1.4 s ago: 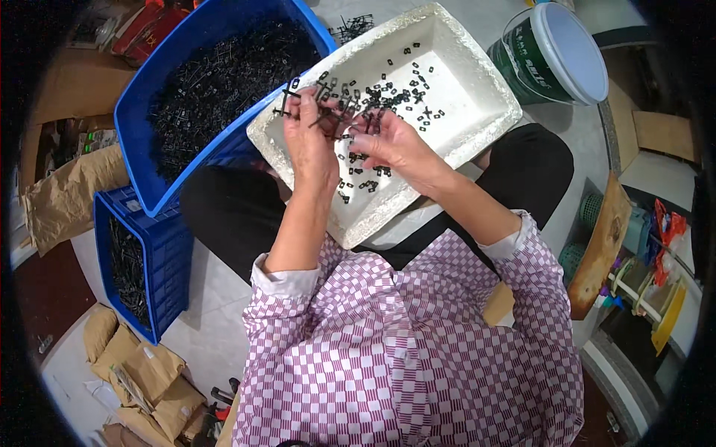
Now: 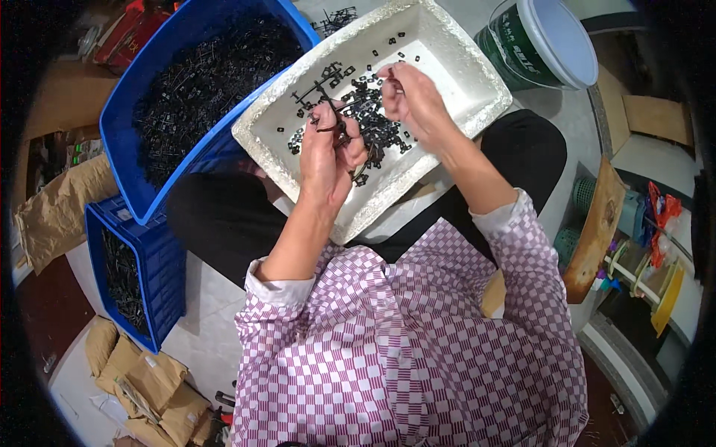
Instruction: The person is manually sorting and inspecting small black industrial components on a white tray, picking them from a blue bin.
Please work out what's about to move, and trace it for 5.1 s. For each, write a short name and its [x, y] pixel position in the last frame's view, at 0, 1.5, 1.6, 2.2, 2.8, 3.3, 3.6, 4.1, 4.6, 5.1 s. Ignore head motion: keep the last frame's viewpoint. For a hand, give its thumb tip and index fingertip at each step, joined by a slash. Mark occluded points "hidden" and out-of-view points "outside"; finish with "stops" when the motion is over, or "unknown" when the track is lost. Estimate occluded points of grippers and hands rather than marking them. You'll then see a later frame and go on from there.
bunch of black plastic sprues: [335, 117] [349, 126] [351, 126] [359, 136] [332, 117] [338, 113] [352, 113] [321, 111] [340, 110] [310, 111]
left hand: [326, 108]/[340, 109] [349, 116]/[353, 126] [350, 116]/[354, 126] [360, 123]/[363, 131] [324, 101]/[331, 106] [329, 98]/[336, 103] [353, 105]/[356, 111] [305, 91]/[310, 95] [334, 97]/[335, 101] [287, 97]/[304, 98]
right hand: [393, 65]/[380, 73] [356, 100]/[356, 103] [356, 100]/[357, 102] [370, 83]/[367, 94] [373, 76]/[366, 93] [348, 108]/[347, 114] [348, 109]/[354, 116] [361, 103]/[359, 109] [353, 123]/[349, 121] [364, 109]/[356, 106]

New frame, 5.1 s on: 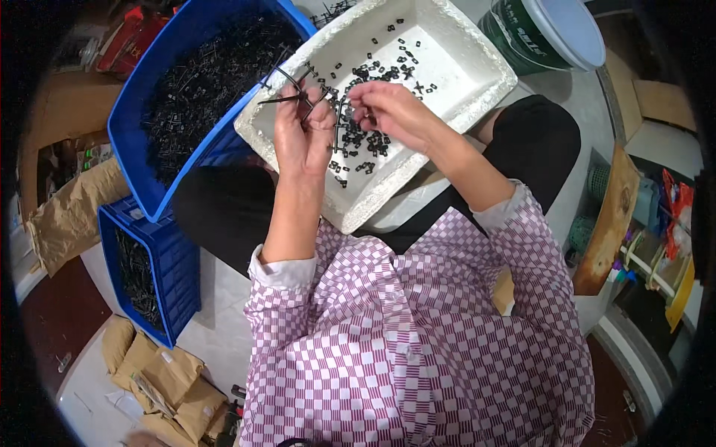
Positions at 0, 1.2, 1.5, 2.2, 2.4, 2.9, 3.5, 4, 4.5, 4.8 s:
bunch of black plastic sprues: [307, 101] [311, 102] [322, 90] outside outside hidden hidden hidden hidden hidden
bunch of black plastic sprues: hidden hidden hidden hidden hidden hidden hidden hidden [191, 139] [134, 155]
left hand: [282, 88]/[300, 88] [290, 89]/[299, 90] [309, 74]/[317, 81] outside outside [186, 139]/[186, 137] [205, 159]/[198, 160] [190, 133]/[189, 129] [197, 136]/[193, 138] [113, 142]/[123, 146]
right hand: [362, 95]/[355, 93] [349, 111]/[352, 124] [363, 121]/[362, 124] [365, 116]/[364, 117] [352, 132]/[351, 133] [361, 145]/[355, 140] [360, 153]/[355, 143] [363, 167]/[358, 157] stops

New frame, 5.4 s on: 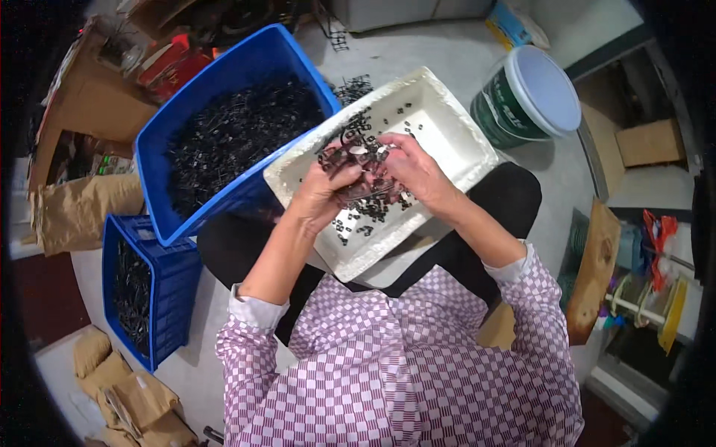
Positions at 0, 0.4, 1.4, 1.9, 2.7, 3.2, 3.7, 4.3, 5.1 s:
bunch of black plastic sprues: [356, 165] [368, 175] [378, 177] [370, 183] [373, 184] [376, 190] [386, 194] [382, 197] [378, 186]
left hand: [360, 161]/[358, 145] [362, 154]/[372, 159] [360, 154]/[367, 145] [356, 156]/[365, 164] [363, 151]/[369, 164] [364, 159]/[374, 172] [386, 162]/[395, 174] [379, 168]/[387, 183] [374, 157]/[387, 169]
right hand: [390, 160]/[378, 150] [388, 171]/[387, 166] [390, 165]/[386, 167] [384, 175]/[386, 176] [385, 162]/[387, 176] [399, 142]/[387, 158] [397, 138]/[391, 147] [399, 140]/[395, 155] [384, 158]/[380, 161]

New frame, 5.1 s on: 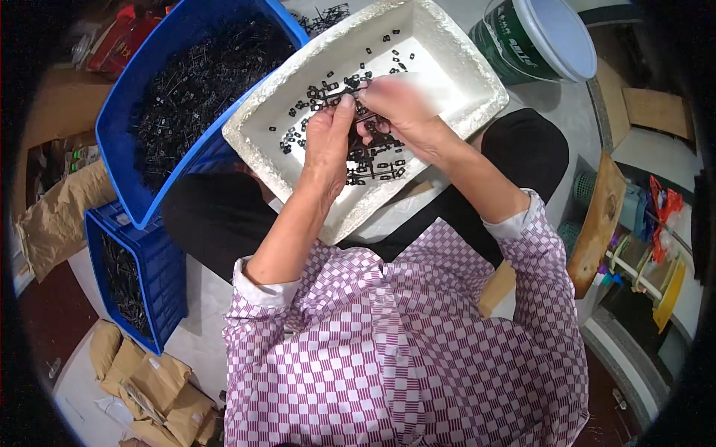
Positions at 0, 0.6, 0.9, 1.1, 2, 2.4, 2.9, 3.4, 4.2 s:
bunch of black plastic sprues: [358, 130] [360, 117] [353, 125] [329, 109] [356, 129] [305, 108] [327, 109] [322, 106] [301, 100]
left hand: [349, 95]/[368, 108] [361, 99]/[368, 111] [354, 91]/[363, 107] [319, 81]/[333, 95] [349, 89]/[359, 102] [284, 80]/[299, 90] [324, 91]/[333, 97] [321, 90]/[326, 95] [292, 83]/[300, 87]
right hand: [363, 95]/[358, 99] [362, 100]/[363, 99] [380, 76]/[377, 77] [362, 95]/[352, 95] [373, 87]/[376, 85] [351, 110]/[345, 116] [358, 108]/[357, 108] [354, 109]/[353, 107] [364, 82]/[353, 94]

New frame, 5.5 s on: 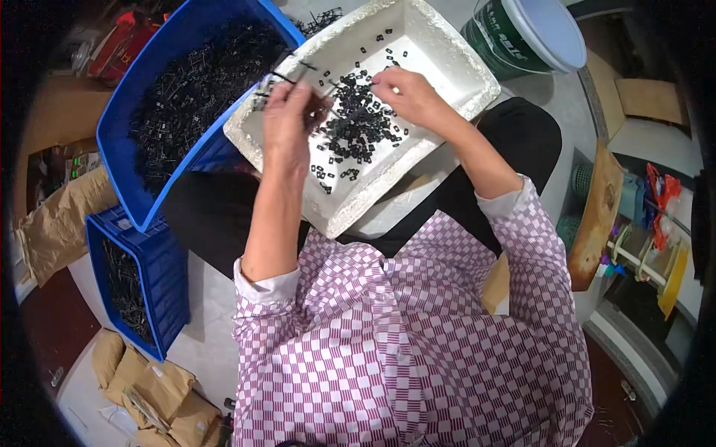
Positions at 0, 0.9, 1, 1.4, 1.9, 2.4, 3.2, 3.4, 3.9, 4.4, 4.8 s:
bunch of black plastic sprues: [300, 96] [327, 78] [322, 81] [305, 86] [326, 92] [324, 105] [330, 110] [343, 116] [312, 105] [329, 104] [353, 114]
left hand: [297, 78]/[300, 86] [330, 78]/[335, 77] [314, 77]/[324, 76] [285, 71]/[305, 72] [311, 74]/[333, 83] [305, 83]/[334, 86] [323, 89]/[338, 102] [334, 93]/[348, 106] [297, 87]/[313, 94] [323, 85]/[339, 95] [340, 87]/[356, 103]
right hand: [378, 95]/[374, 74] [384, 70]/[377, 70] [379, 75]/[372, 75] [348, 107]/[340, 112] [354, 88]/[354, 85] [358, 82]/[355, 88] [344, 115]/[345, 122] [371, 73]/[368, 82] [339, 109]/[339, 114] [351, 112]/[347, 108] [358, 94]/[358, 93]

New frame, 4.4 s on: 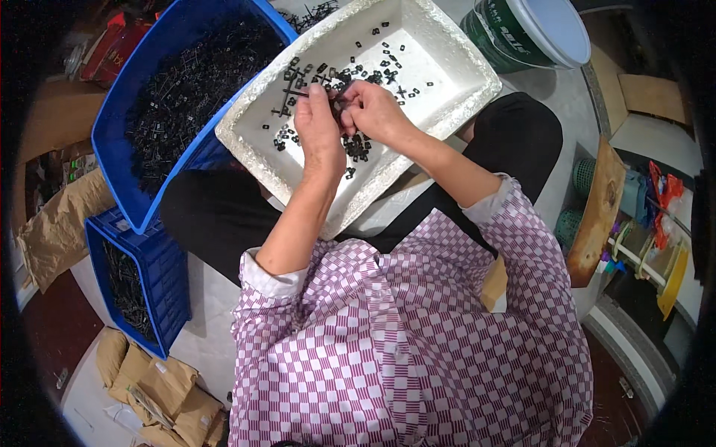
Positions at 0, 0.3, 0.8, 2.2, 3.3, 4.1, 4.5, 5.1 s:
bunch of black plastic sprues: [323, 102] [348, 111] [275, 100] [356, 133] [375, 145] [354, 129] [355, 132] [346, 121]
left hand: [316, 83]/[334, 93] [333, 86]/[351, 101] [251, 85]/[278, 85] [344, 104]/[364, 127] [376, 118]/[383, 140] [355, 102]/[362, 120] [358, 106]/[364, 119] [345, 95]/[359, 109]
right hand: [347, 109]/[343, 105] [355, 90]/[354, 89] [333, 111]/[329, 110] [350, 82]/[354, 85] [365, 70]/[362, 84] [350, 91]/[352, 97] [362, 77]/[364, 80] [373, 68]/[369, 73]

